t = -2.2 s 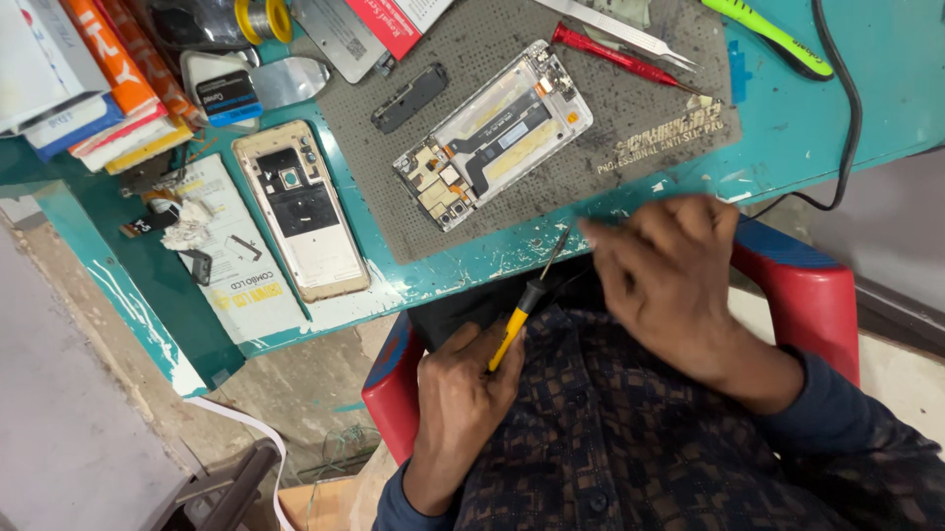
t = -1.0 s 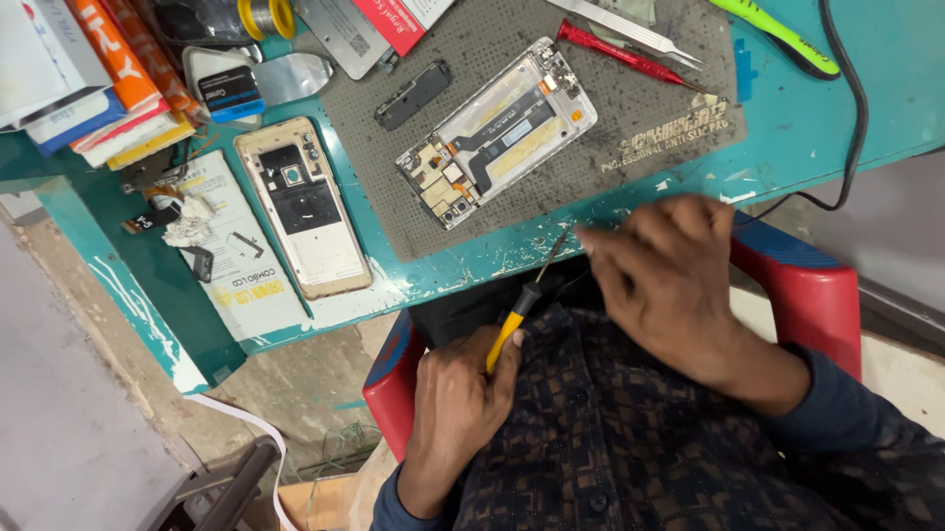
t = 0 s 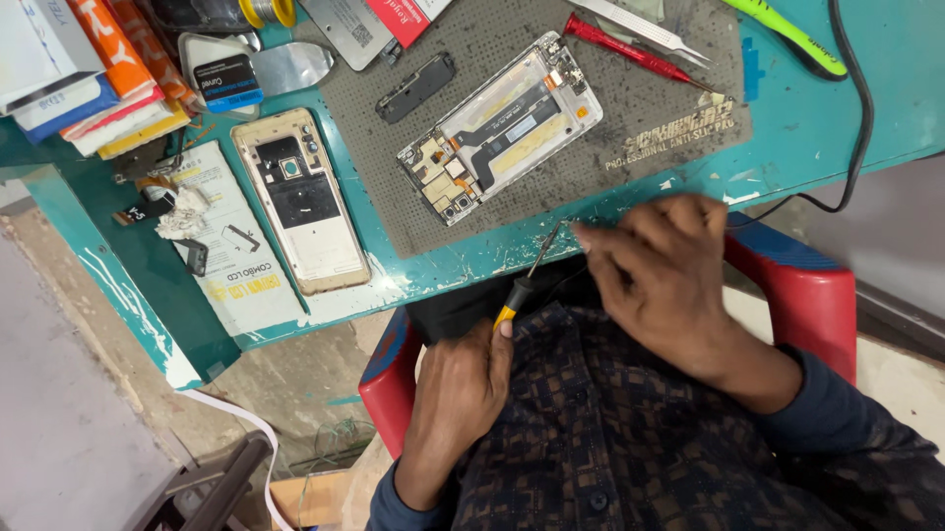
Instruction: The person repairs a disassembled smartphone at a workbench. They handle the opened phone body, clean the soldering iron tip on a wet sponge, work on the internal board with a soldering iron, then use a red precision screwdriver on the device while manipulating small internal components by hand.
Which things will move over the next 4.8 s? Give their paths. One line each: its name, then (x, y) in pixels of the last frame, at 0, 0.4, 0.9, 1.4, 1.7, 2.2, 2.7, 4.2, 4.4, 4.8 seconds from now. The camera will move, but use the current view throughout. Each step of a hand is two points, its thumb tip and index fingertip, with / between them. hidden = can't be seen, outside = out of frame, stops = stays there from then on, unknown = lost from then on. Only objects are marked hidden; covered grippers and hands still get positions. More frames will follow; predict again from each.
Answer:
yellow-handled soldering iron: (514, 299) (515, 296) (506, 296) (504, 298) (510, 297) (512, 292) (481, 300) (643, 190) (737, 149) (768, 160)
small metal scalpel blade: (565, 223) (571, 215) (553, 226) (552, 222) (556, 227) (671, 155) (812, 67) (801, 107) stops
left hand: (507, 323)/(494, 353) (503, 325)/(492, 350) (496, 330)/(486, 348) (494, 333)/(480, 343) (496, 336)/(481, 311) (497, 332)/(486, 311) (497, 340)/(490, 311) (667, 256)/(712, 225) (614, 287)/(593, 217) (472, 224)/(407, 159)
right hand: (593, 243)/(580, 224) (591, 239)/(578, 224) (569, 247)/(560, 234) (565, 246)/(555, 230) (574, 246)/(562, 230) (584, 255)/(571, 238) (840, 94)/(845, 92) (692, 221)/(701, 197) (765, 187)/(797, 187) (814, 181)/(824, 186)

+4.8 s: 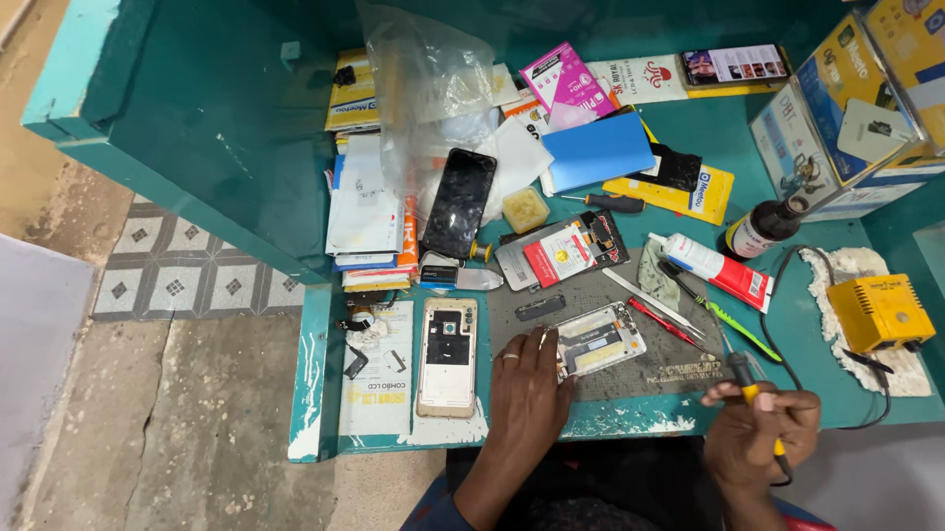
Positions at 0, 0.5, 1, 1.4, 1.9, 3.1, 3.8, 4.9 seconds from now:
yellow-handled soldering iron: (744, 376) (723, 371) (718, 376) (710, 376) (698, 373) (708, 376) stops
opened white smartphone body: (582, 344) (581, 343) (585, 347) (590, 352) (587, 354) (591, 360) stops
left hand: (573, 381)/(551, 331) (574, 382)/(547, 324) (576, 384)/(559, 342) (579, 388)/(561, 337) (577, 390)/(555, 335) (582, 394)/(574, 374) stops
right hand: (769, 389)/(775, 395) (733, 388)/(741, 348) (725, 395)/(735, 353) (716, 393)/(723, 354) (705, 389)/(716, 351) (714, 395)/(721, 359) stops

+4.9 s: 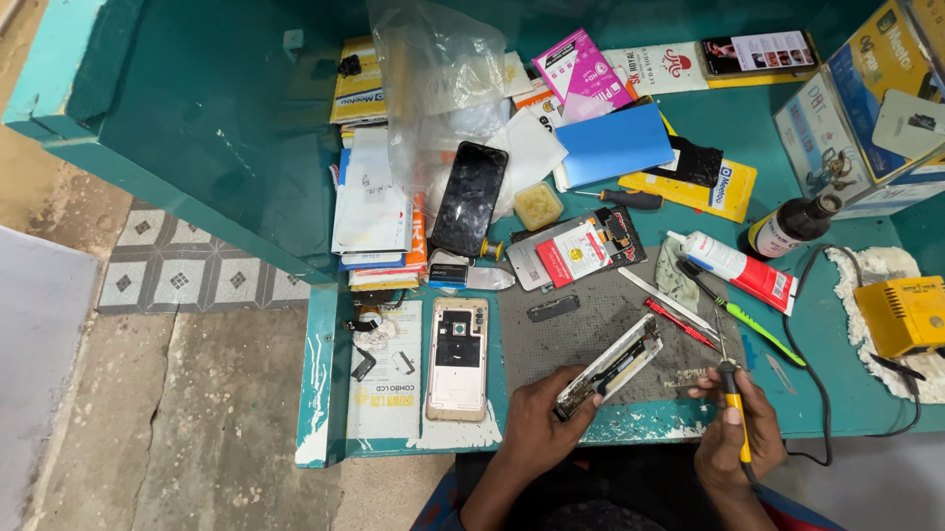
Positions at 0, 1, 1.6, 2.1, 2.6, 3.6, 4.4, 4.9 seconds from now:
yellow-handled soldering iron: (729, 383) (729, 383) (728, 384) (752, 402) (726, 406) (680, 406) (676, 424) (676, 425)
opened white smartphone body: (608, 367) (608, 365) (602, 367) (601, 386) (602, 382) (594, 385) (597, 399) (598, 402)
left hand: (598, 397)/(590, 372) (596, 393)/(589, 372) (594, 396)/(579, 388) (597, 414)/(578, 376) (602, 416)/(580, 367) (594, 427)/(561, 367) (594, 439)/(566, 385) (594, 444)/(565, 386)
right hand: (737, 405)/(745, 367) (737, 404)/(744, 366) (717, 401)/(734, 374) (764, 407)/(752, 395) (725, 408)/(733, 398) (669, 403)/(690, 396) (665, 429)/(687, 411) (667, 435)/(685, 410)

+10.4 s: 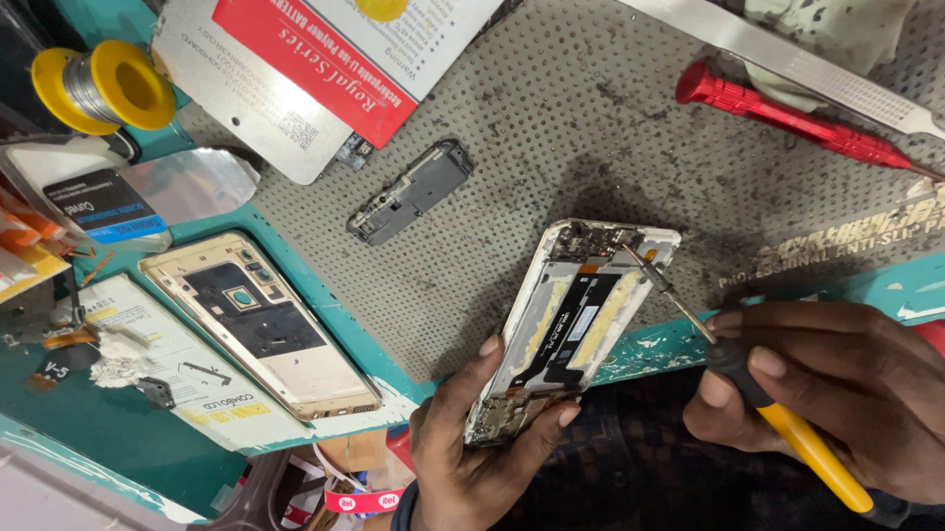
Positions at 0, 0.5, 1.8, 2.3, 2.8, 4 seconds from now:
yellow-handled soldering iron: (737, 370) (738, 371) (739, 374) (737, 374) (736, 373) outside
opened white smartphone body: (569, 330) (569, 330) (570, 330) (569, 332) (571, 331) outside
left hand: (567, 414)/(496, 339) (566, 415)/(495, 339) (567, 414)/(496, 339) (565, 413)/(495, 339) (565, 414)/(496, 340) outside
right hand: (712, 377)/(752, 349) (712, 376)/(754, 351) (720, 380)/(753, 351) (721, 379)/(753, 352) (722, 377)/(756, 353) outside

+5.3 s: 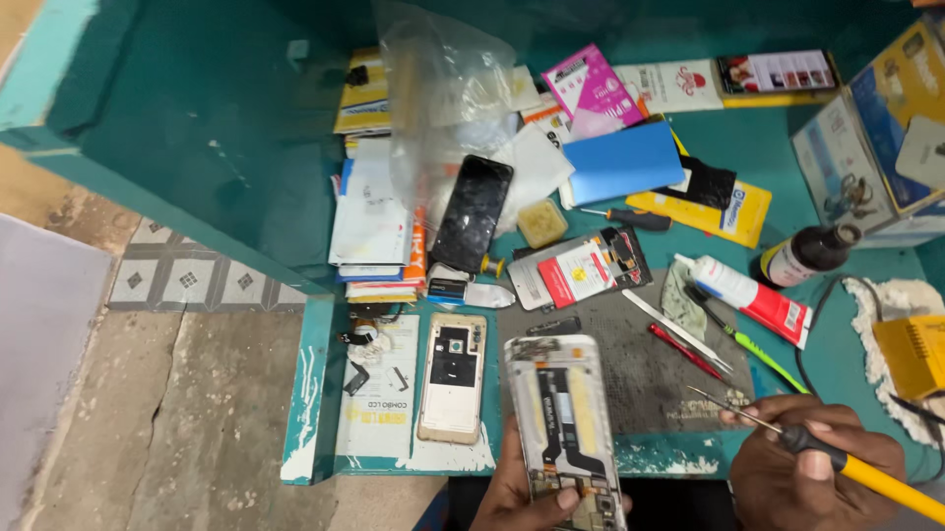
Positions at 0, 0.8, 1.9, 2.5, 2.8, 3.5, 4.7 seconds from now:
yellow-handled soldering iron: (806, 444) (798, 452) (803, 528) outside stops
opened white smartphone body: (564, 435) (598, 492) (641, 528) stops
left hand: (571, 485)/(547, 390) (526, 443)/(637, 444) (554, 482)/outside (560, 482)/outside (558, 482)/outside (560, 482)/outside (566, 486)/(690, 518)
right hand: (811, 453)/(822, 436) (816, 466)/(806, 445) outside/(832, 508) outside/(816, 515) outside/(827, 517) outside/(818, 519) outside/(813, 525)

